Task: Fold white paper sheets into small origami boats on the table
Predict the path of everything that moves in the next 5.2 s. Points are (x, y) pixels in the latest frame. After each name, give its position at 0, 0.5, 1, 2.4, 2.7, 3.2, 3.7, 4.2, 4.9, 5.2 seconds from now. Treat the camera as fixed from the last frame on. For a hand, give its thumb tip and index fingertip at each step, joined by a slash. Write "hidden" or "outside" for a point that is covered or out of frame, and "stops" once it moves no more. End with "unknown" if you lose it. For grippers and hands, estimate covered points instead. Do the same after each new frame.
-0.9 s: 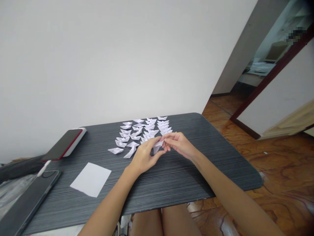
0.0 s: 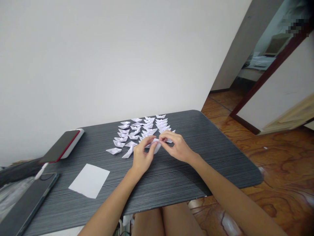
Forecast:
white origami paper: (157, 145) (158, 146) (158, 147) (157, 143) (157, 153) (158, 151) (162, 145) (163, 144) (158, 137) (159, 137)
left hand: (156, 143)/(157, 138) (159, 143)/(159, 140) (158, 144)/(160, 142) (151, 140)/(152, 142) (157, 145)/(157, 150) (159, 147)/(159, 151) (150, 139)/(154, 136) (156, 146)/(159, 137) (154, 143)/(155, 142) (153, 141)/(152, 141)
right hand: (162, 141)/(160, 144) (163, 143)/(160, 145) (162, 142)/(161, 144) (158, 144)/(161, 146) (157, 150)/(159, 153) (158, 146)/(157, 151) (164, 139)/(165, 144) (162, 138)/(163, 143) (159, 143)/(160, 142) (160, 139)/(163, 140)

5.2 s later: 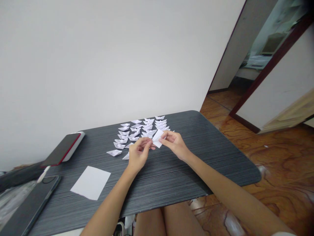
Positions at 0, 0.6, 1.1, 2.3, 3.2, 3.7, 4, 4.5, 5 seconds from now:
left hand: (153, 142)/(151, 142) (156, 144)/(157, 143) (158, 149)/(161, 148) (159, 150)/(160, 145) (156, 144)/(158, 147) (158, 147)/(159, 148) (159, 148)/(160, 149) (160, 146)/(162, 155) (158, 144)/(158, 151)
right hand: (159, 140)/(162, 140) (159, 140)/(164, 142) (160, 139)/(165, 140) (160, 138)/(166, 140) (159, 139)/(165, 140) (160, 138)/(165, 140) (160, 139)/(165, 140) (158, 141)/(162, 141) (160, 139)/(161, 130)

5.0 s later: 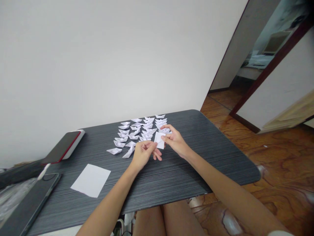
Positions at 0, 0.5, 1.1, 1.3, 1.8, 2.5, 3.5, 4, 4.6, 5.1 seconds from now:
white origami paper: (160, 140) (162, 139) (160, 141) (160, 143) (161, 145) (163, 148) (160, 149) (164, 140) (158, 138) (159, 154)
left hand: (158, 143)/(159, 150) (154, 146)/(158, 136) (156, 141)/(158, 146) (155, 141)/(158, 141) (154, 140)/(157, 145) (158, 143)/(158, 150) (159, 147)/(159, 153) (149, 139)/(150, 146) (153, 140)/(156, 136) (156, 155)/(159, 150)
right hand: (161, 137)/(161, 129) (161, 139)/(161, 133) (159, 141)/(156, 143) (159, 140)/(153, 138) (162, 142)/(157, 143) (164, 144)/(157, 148) (160, 145)/(157, 149) (166, 135)/(165, 140) (157, 139)/(155, 134) (160, 154)/(151, 143)

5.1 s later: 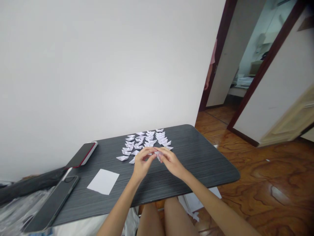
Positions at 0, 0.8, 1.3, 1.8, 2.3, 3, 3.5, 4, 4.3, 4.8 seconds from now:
white origami paper: (158, 155) (158, 176) (161, 174) (158, 174) (159, 169) (153, 146) (153, 149) (154, 150) (155, 156) (157, 163)
left hand: (156, 155)/(158, 152) (159, 172)/(161, 173) (159, 179)/(160, 174) (158, 179)/(160, 175) (156, 168)/(159, 167) (151, 145)/(151, 146) (151, 147)/(150, 144) (152, 150)/(152, 145) (151, 157)/(154, 157) (153, 163)/(156, 165)
right hand: (159, 155)/(153, 148) (160, 171)/(158, 171) (163, 178)/(158, 174) (161, 175)/(158, 177) (159, 166)/(158, 167) (154, 145)/(156, 145) (155, 147)/(156, 143) (157, 147)/(157, 150) (160, 155)/(159, 158) (161, 163)/(160, 163)

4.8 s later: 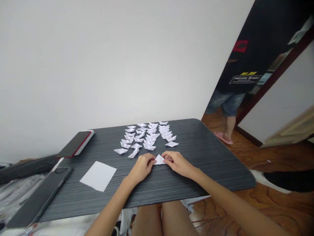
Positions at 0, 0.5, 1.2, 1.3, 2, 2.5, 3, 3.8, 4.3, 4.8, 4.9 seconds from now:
white origami paper: (159, 160) (159, 160) (162, 158) (163, 157) (161, 151) (162, 155) (161, 157) (156, 137) (158, 139) (159, 138) (159, 136)
left hand: (155, 160)/(158, 162) (155, 160)/(158, 160) (159, 162)/(163, 159) (159, 160)/(163, 158) (159, 153)/(162, 156) (160, 154)/(161, 157) (162, 154)/(161, 161) (159, 136)/(158, 142) (151, 138)/(154, 136) (153, 141)/(157, 138) (154, 140)/(157, 138)
right hand: (164, 161)/(162, 160) (165, 161)/(162, 159) (164, 160)/(159, 156) (163, 157)/(159, 155) (160, 151)/(159, 150) (161, 149)/(161, 152) (161, 149)/(162, 155) (159, 131)/(162, 140) (162, 132)/(164, 140) (163, 132)/(159, 133) (165, 132)/(160, 131)

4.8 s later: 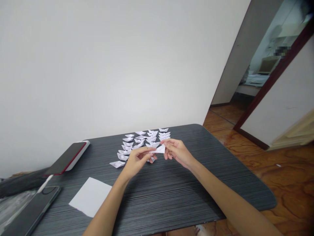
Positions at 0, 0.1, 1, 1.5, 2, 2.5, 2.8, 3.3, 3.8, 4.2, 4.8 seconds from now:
left hand: (153, 153)/(157, 150) (153, 152)/(157, 149) (155, 152)/(156, 146) (152, 152)/(156, 146) (153, 157)/(155, 152) (153, 153)/(155, 156) (154, 154)/(155, 156) (152, 150)/(154, 157) (149, 150)/(150, 150) (154, 152)/(153, 150) (152, 152)/(154, 150)
right hand: (164, 143)/(160, 143) (166, 142)/(160, 141) (166, 144)/(160, 143) (166, 144)/(161, 144) (165, 145)/(161, 146) (166, 148)/(162, 150) (165, 154)/(161, 153) (164, 154)/(164, 153) (166, 152)/(160, 148) (164, 146)/(163, 145) (167, 148)/(165, 148)

